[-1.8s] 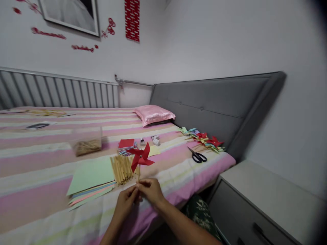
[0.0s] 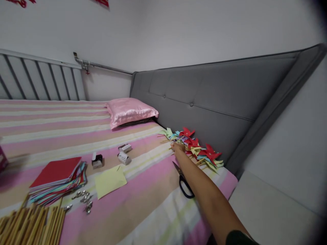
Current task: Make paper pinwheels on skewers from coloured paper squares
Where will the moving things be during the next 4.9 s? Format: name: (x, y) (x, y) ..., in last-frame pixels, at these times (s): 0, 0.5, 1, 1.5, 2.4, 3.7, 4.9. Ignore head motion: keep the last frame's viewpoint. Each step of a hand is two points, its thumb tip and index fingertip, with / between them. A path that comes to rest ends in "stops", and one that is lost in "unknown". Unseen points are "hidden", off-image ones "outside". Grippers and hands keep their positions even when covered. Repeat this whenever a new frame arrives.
yellow paper square: (110, 181) (110, 181) (110, 181) (102, 191) (61, 198) (56, 197) (63, 200)

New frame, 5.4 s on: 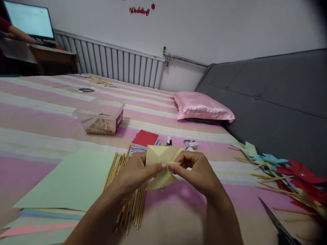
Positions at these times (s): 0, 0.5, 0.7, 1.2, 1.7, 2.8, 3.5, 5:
yellow paper square: (164, 165) (162, 164) (162, 160) (162, 160) (150, 151) (155, 153) (155, 149) (158, 149)
left hand: (172, 166)/(170, 162) (170, 164)/(166, 161) (168, 159)/(165, 153) (168, 158)/(165, 150) (151, 149)/(152, 143) (158, 151)/(156, 146) (160, 150)/(159, 148) (161, 149)/(159, 143)
right hand: (169, 164)/(176, 171) (169, 163)/(172, 156) (170, 159)/(179, 132) (169, 156)/(177, 132) (167, 171)/(156, 157) (162, 172)/(160, 169) (161, 153)/(163, 157) (161, 150)/(164, 154)

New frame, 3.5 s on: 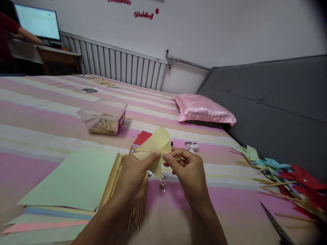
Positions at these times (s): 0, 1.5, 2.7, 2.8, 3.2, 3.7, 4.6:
yellow paper square: (158, 150) (161, 150) (163, 165) (163, 163) (163, 164) (153, 154) (152, 149)
left hand: (163, 151)/(162, 149) (164, 150)/(162, 144) (169, 168)/(167, 160) (167, 166)/(166, 159) (168, 166)/(168, 157) (156, 153)/(155, 151) (155, 150)/(155, 144)
right hand: (164, 154)/(166, 159) (164, 151)/(166, 156) (166, 165)/(166, 163) (168, 162)/(168, 162) (172, 155)/(175, 163) (183, 150)/(184, 147) (157, 158)/(157, 161)

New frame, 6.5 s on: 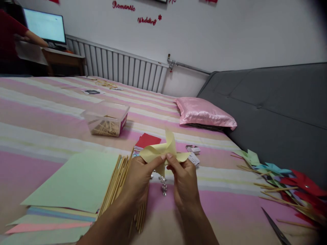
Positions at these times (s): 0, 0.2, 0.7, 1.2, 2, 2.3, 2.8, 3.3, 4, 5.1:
yellow paper square: (165, 153) (168, 154) (167, 164) (165, 163) (156, 155) (154, 154) (155, 149) (157, 149) (160, 150) (153, 148)
left hand: (168, 155)/(168, 151) (169, 156)/(169, 155) (171, 166)/(166, 168) (167, 164)/(165, 167) (157, 154)/(155, 156) (153, 152)/(151, 151) (157, 151)/(153, 155) (160, 154)/(158, 155) (164, 156)/(164, 157) (152, 150)/(152, 151)
right hand: (168, 153)/(168, 155) (171, 153)/(171, 157) (167, 162)/(168, 166) (168, 161)/(167, 163) (181, 158)/(180, 153) (158, 173)/(152, 164) (157, 162)/(156, 163) (161, 155)/(161, 161) (162, 157)/(163, 164) (164, 185)/(159, 177)

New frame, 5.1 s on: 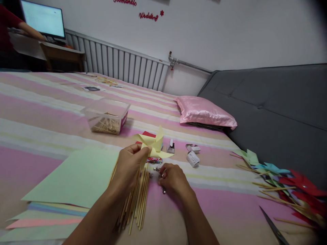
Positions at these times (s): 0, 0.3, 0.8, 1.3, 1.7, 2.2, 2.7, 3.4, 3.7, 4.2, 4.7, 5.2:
yellow paper square: (154, 146) (155, 146) (155, 147) (155, 146) (157, 148) (161, 148) stops
silver thumbtack: hidden hidden (158, 172) (170, 160) (185, 147) (164, 158) stops
left hand: (153, 148)/(153, 149) (154, 149)/(154, 151) (155, 149)/(153, 152) (155, 148)/(154, 150) (157, 149)/(157, 150) (162, 154)/(161, 155) (163, 155)/(162, 158) (163, 156)/(159, 162) (164, 157)/(161, 161) stops
right hand: (163, 183)/(159, 175) (163, 176)/(157, 176) (163, 171)/(158, 171) (170, 158)/(170, 157) (188, 149)/(190, 145) (166, 160)/(163, 159) (164, 158)/(162, 156) (165, 156)/(171, 158) (165, 157)/(171, 158) (164, 157)/(171, 158) (164, 157)/(164, 157) (165, 156)/(165, 158)

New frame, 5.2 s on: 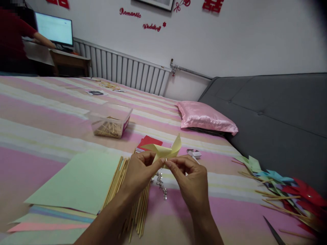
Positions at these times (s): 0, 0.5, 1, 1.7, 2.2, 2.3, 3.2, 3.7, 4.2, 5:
yellow paper square: (165, 153) (167, 154) (168, 157) (169, 157) (171, 159) (171, 158) (177, 158) (175, 159) (174, 160) (160, 171)
wooden skewer: hidden hidden hidden hidden hidden hidden hidden hidden (105, 209) (161, 157)
left hand: (168, 160)/(165, 165) (168, 160)/(168, 160) (169, 162)/(166, 166) (168, 163)/(167, 165) (171, 166)/(169, 170) (172, 167)/(169, 168) (130, 172)/(120, 175) (126, 179)/(121, 180) (123, 179)/(121, 182) (147, 159)/(152, 157)
right hand: (168, 161)/(168, 163) (168, 159)/(176, 150) (168, 161)/(165, 156) (168, 162)/(166, 155) (171, 160)/(169, 155) (170, 160)/(169, 155) (178, 160)/(177, 155) (176, 162)/(174, 157) (175, 161)/(172, 157) (170, 169)/(168, 168)

